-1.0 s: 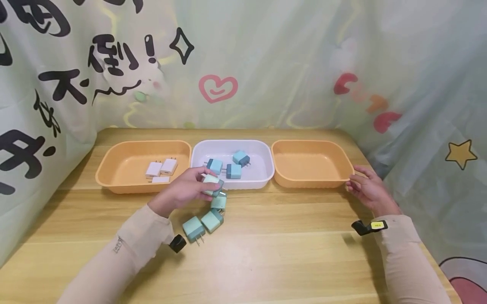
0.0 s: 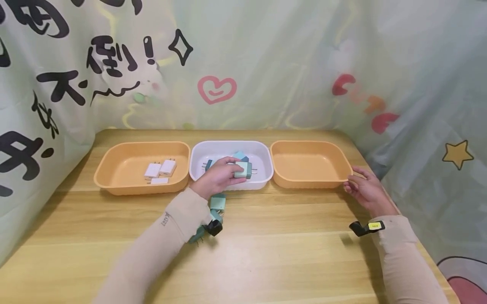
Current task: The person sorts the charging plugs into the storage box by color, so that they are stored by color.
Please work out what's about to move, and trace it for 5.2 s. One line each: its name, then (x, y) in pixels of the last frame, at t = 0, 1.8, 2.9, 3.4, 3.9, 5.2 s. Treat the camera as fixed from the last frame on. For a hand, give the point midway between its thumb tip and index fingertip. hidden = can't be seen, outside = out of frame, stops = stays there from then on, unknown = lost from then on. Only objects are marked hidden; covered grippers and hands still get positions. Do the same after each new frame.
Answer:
green charging plug: (243, 170) hidden (294, 171) stops

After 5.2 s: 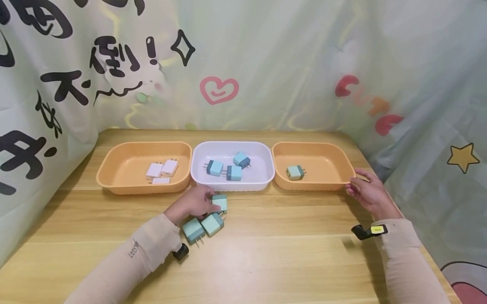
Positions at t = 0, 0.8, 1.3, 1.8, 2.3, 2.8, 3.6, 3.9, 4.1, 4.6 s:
green charging plug: (220, 203) (221, 207) (223, 208) (237, 199) (251, 182) (268, 168) (289, 162) (300, 162) (300, 163) (295, 161)
left hand: (222, 205) (222, 207) (228, 208) (241, 198) (259, 183) (273, 165) (293, 157) (302, 157) (301, 157) (299, 149)

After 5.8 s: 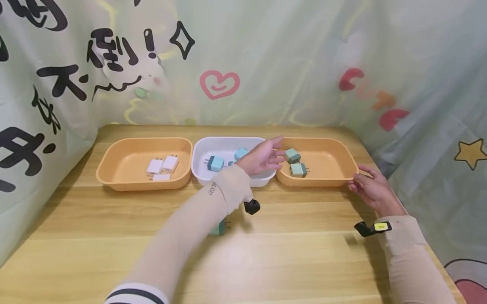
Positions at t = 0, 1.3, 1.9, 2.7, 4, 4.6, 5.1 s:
left hand: (287, 143) (246, 186) (233, 192) (221, 189) (222, 225) (226, 227) (231, 220)

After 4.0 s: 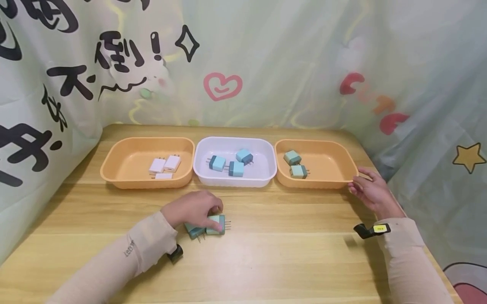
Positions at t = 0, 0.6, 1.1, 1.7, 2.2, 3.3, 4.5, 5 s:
green charging plug: (216, 225) (218, 223) (221, 223) (241, 202) (264, 185) (304, 162) (327, 175) (327, 175)
left hand: (222, 224) (226, 226) (232, 219) (249, 197) (270, 178) (308, 157) (322, 155) (305, 151)

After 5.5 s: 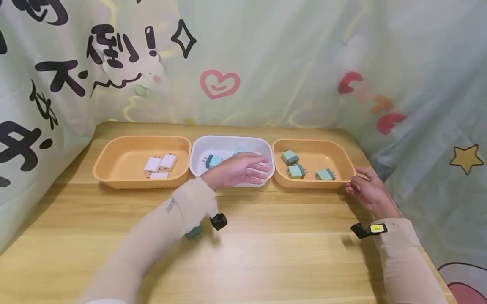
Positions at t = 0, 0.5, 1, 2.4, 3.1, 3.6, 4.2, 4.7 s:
green charging plug: (194, 231) (194, 231) (192, 226) (192, 224) (202, 220) (219, 203) (235, 187) (260, 175)
left hand: (271, 160) (227, 183) (198, 215) (197, 225) (211, 219) (225, 201) (243, 183) (267, 169)

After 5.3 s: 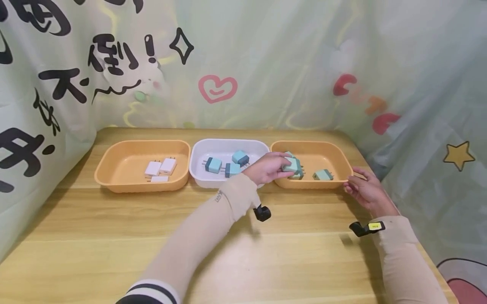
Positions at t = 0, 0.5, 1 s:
green charging plug: (291, 165) (305, 164) hidden
left hand: (296, 160) (307, 160) unknown

